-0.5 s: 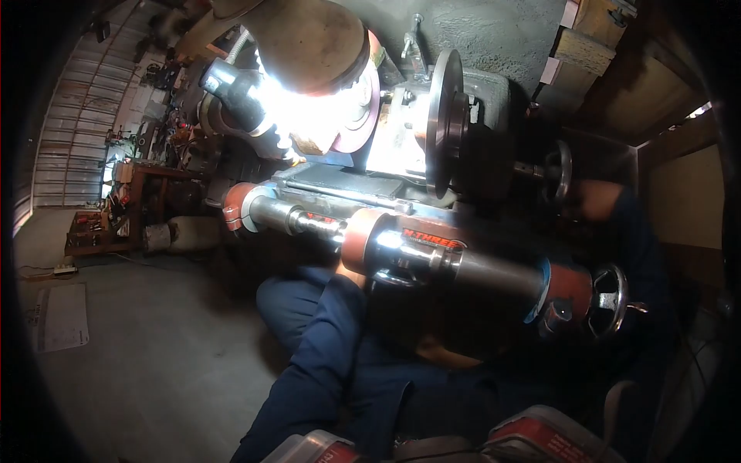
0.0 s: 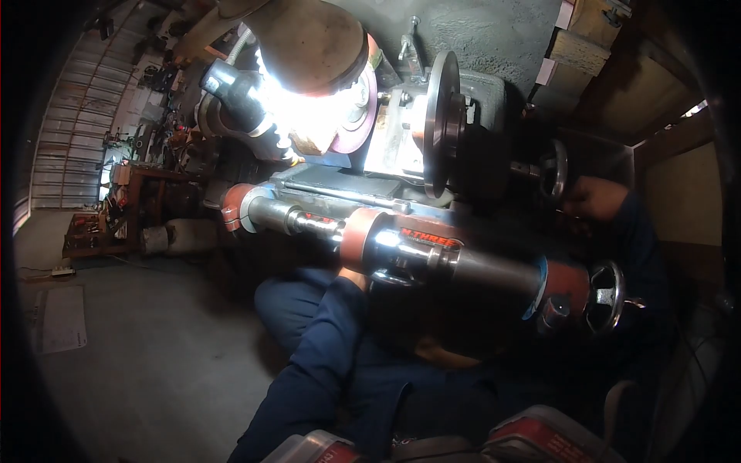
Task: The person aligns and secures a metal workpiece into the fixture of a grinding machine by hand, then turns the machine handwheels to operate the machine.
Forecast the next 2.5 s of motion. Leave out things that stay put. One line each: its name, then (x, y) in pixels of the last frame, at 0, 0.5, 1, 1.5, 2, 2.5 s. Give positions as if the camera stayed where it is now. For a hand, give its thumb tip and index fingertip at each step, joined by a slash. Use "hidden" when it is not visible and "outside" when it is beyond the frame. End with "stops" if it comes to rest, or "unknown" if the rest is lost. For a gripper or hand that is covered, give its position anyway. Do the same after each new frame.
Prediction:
left hand: (401, 239)/(392, 210) (404, 250)/(396, 215) (402, 275)/(406, 231) (416, 292)/(416, 249) (419, 283)/(414, 239) (399, 286)/(404, 250)
right hand: (567, 209)/(564, 221) (561, 207)/(557, 205) (559, 217)/(562, 207) (561, 167)/(555, 165) (573, 169)/(571, 162) (571, 153)/(566, 147)

